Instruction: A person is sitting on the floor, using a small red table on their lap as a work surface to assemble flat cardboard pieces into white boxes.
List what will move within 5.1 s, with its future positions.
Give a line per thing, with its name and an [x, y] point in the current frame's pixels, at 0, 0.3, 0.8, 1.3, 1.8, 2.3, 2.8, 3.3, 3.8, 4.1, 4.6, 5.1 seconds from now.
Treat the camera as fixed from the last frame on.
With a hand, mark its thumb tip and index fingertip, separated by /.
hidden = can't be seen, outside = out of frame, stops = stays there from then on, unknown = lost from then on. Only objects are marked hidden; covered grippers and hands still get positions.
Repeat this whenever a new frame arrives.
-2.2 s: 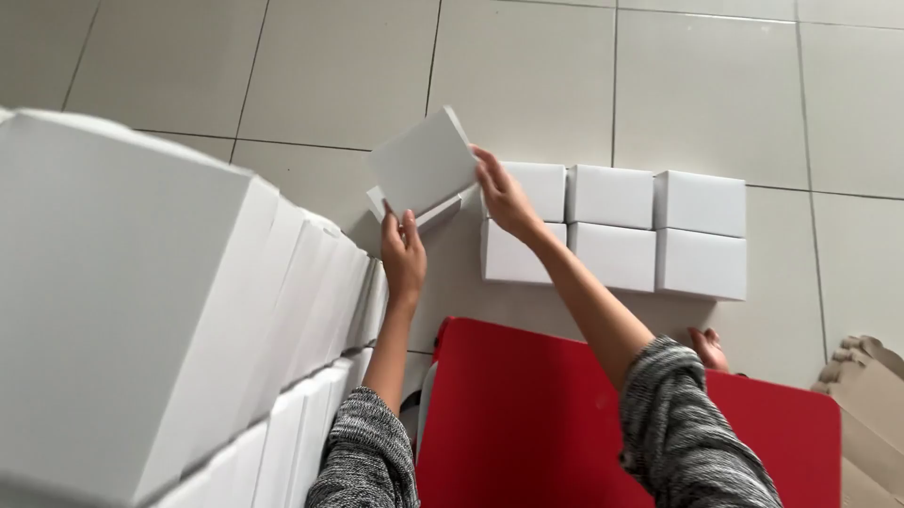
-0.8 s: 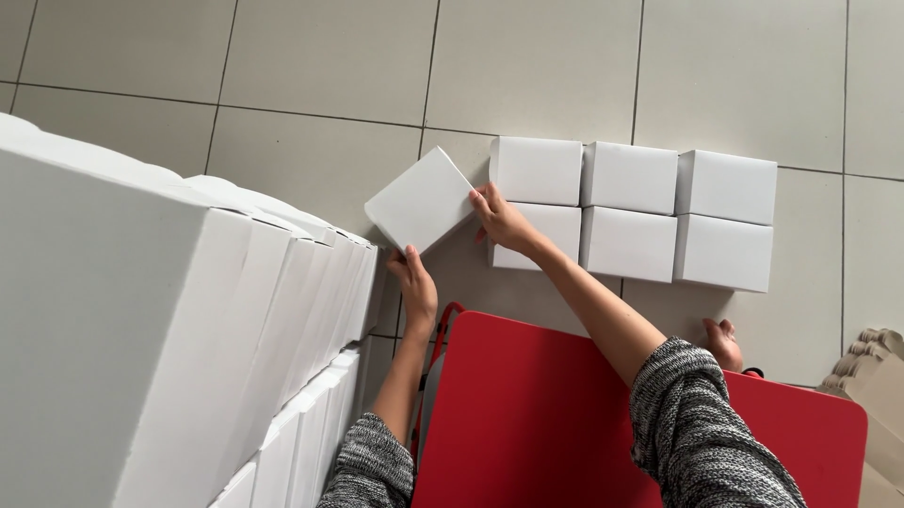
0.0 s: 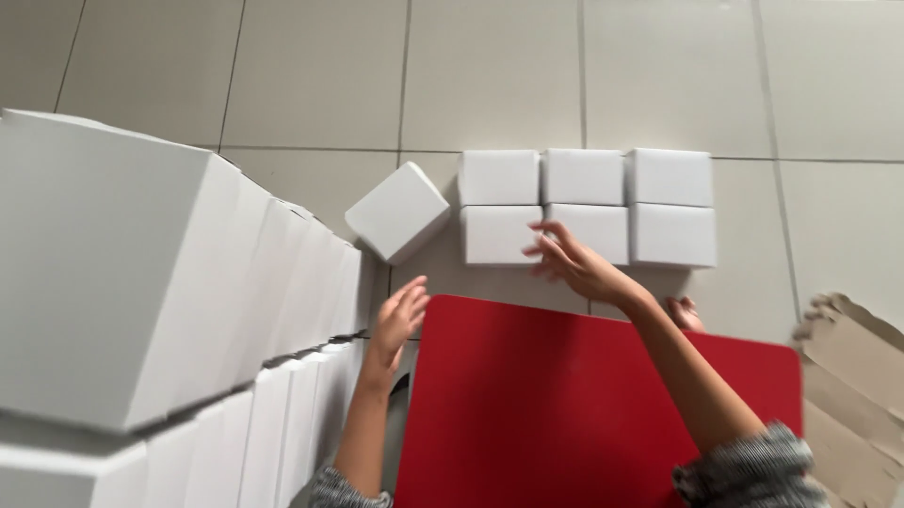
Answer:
foldable cardboard box blank: [857, 402] [857, 402] [857, 402] [844, 391] outside outside outside outside [635, 408] [619, 397] [616, 374] [608, 423]
left hand: [417, 286]/[424, 277] [512, 344]/[500, 300] [811, 481]/[832, 454] [806, 480]/[807, 463] [777, 462]/[780, 477] outside outside outside outside outside [610, 495]/[608, 439] outside
right hand: [543, 237]/[530, 228] [778, 378]/[800, 344] [767, 484]/[791, 444] [804, 466]/[802, 453] outside outside outside outside outside outside [632, 467]/[667, 423] outside

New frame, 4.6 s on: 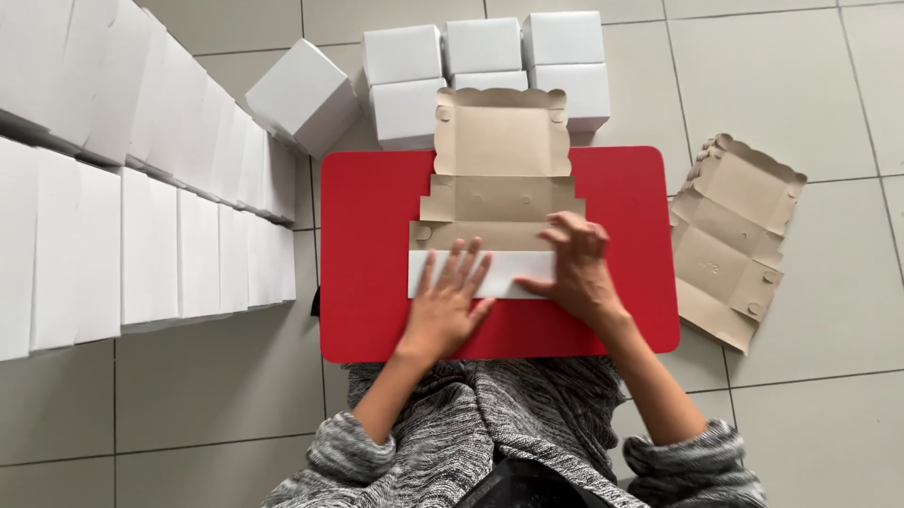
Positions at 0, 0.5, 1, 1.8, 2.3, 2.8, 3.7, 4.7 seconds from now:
foldable cardboard box blank: [500, 205] [491, 242] [492, 246] [502, 268] [501, 263] [505, 259] [494, 289] [513, 224]
left hand: [495, 301]/[492, 255] [441, 376]/[445, 319] [485, 367]/[486, 313] [470, 275]/[456, 229] [483, 243]/[481, 199] unknown
right hand: [519, 284]/[540, 234] [554, 372]/[549, 307] [518, 378]/[521, 315] [545, 279]/[548, 247] [507, 257]/[513, 216] [520, 217]/[516, 153] [501, 254]/[494, 215] [568, 218]/[573, 205]

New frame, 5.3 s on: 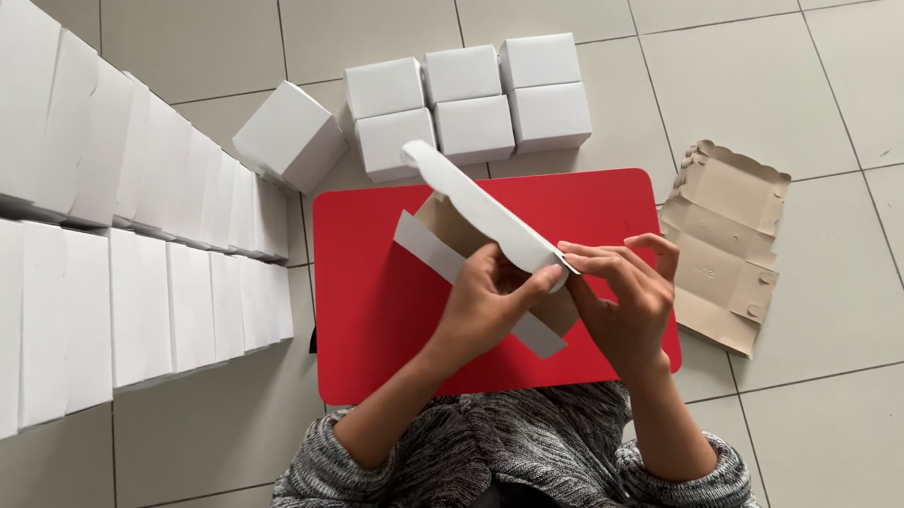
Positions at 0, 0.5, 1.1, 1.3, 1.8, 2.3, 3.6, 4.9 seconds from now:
foldable cardboard box blank: [487, 247] [484, 244] [481, 235] [483, 234] [483, 233] [489, 229] [519, 256] [511, 256]
left hand: [569, 275]/[540, 272] [533, 269]/[531, 267] [532, 270]/[542, 260] [534, 268]/[542, 255] [539, 265]/[544, 254] [559, 275]/[560, 259] [507, 299]/[521, 255] [552, 330]/[578, 309]
right hand: [560, 256]/[568, 268] [557, 272]/[561, 275] [557, 265]/[562, 276] [554, 263]/[559, 274] [557, 257]/[563, 265] [540, 261]/[558, 267] [551, 291]/[565, 286] [553, 304]/[539, 284]

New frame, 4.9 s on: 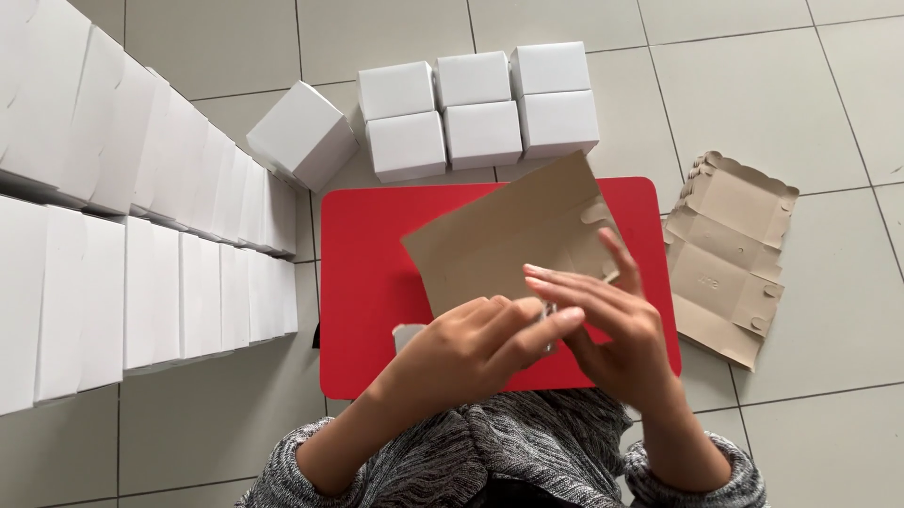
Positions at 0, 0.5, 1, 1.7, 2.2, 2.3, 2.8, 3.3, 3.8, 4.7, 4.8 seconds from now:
foldable cardboard box blank: [508, 261] [493, 245] [484, 255] [474, 258] [472, 253] [469, 255] [457, 268] [457, 269] [449, 273] [424, 278] [426, 278]
left hand: [546, 335]/[572, 316] [482, 383]/[487, 343] [518, 355]/[514, 302] [483, 329]/[504, 290] [500, 327]/[508, 298] [500, 330]/[506, 301] [501, 330]/[497, 298] [503, 337]/[486, 298] [515, 303]/[510, 308] [481, 317]/[488, 311] [480, 318]/[489, 308]
right hand: [549, 310]/[535, 290] [498, 358]/[489, 347] [619, 251]/[651, 222] [606, 216]/[599, 192] [579, 238]/[584, 206] [564, 246]/[573, 209] [527, 276]/[537, 236] [505, 318]/[503, 280] [536, 331]/[535, 323] [510, 329]/[510, 336] [513, 327]/[514, 336]

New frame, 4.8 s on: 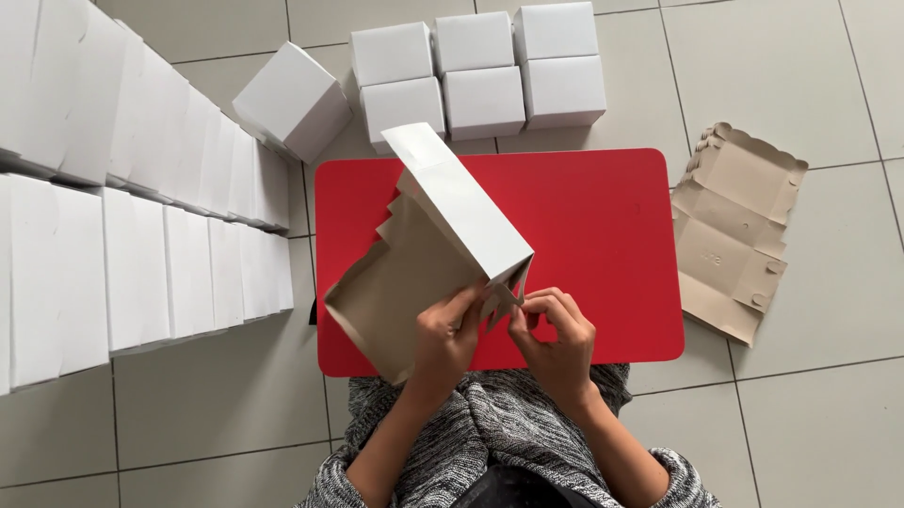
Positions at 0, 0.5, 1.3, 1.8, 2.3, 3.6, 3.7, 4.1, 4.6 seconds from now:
foldable cardboard box blank: [428, 254] [437, 253] [444, 257] [439, 250] [440, 236] [440, 246] [438, 250] [439, 225] [508, 262]
left hand: [484, 295]/[493, 285] [493, 302]/[504, 285] [508, 310]/[516, 289] [487, 328]/[497, 281] [484, 294]/[485, 288] [497, 322]/[492, 287] [494, 317]/[494, 290] [482, 293]/[501, 294] [585, 371]/[582, 293]
right hand: [518, 305]/[518, 315] [524, 304]/[524, 316] [523, 299]/[525, 311] [506, 293]/[532, 284] [508, 299]/[510, 302] [497, 314]/[515, 309] [496, 311]/[525, 309] [598, 273]/[547, 252] [638, 287]/[599, 226]

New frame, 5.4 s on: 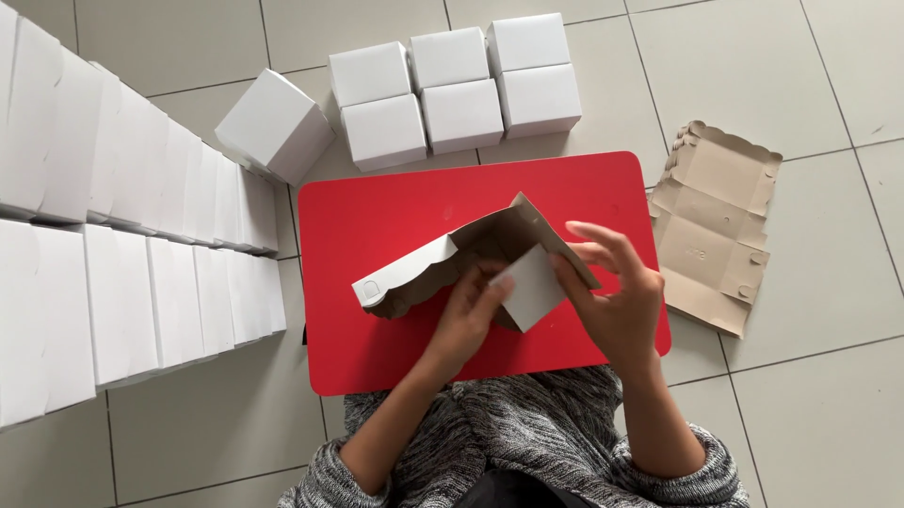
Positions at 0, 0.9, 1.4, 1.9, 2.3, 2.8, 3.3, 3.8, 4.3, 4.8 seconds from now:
foldable cardboard box blank: [484, 261] [479, 266] [468, 265] [463, 264] [470, 258] [483, 252] [476, 258] [472, 261] [474, 254] [479, 248]
left hand: [510, 269]/[516, 264] [488, 256]/[500, 250] [494, 263]/[510, 256] [502, 260]/[514, 258] [489, 269]/[489, 254] [522, 286]/[524, 277] [519, 291]/[520, 287] [506, 277]/[512, 267] [510, 258]/[510, 262] [513, 269]/[515, 271]
right hand: [557, 256]/[575, 224] [497, 288]/[508, 248] [493, 246]/[502, 247] [494, 248]/[501, 253] [488, 257]/[485, 247] [497, 248]/[498, 223] [484, 254]/[486, 219] [527, 286]/[539, 274] [527, 272]/[534, 277] [524, 275]/[539, 288]

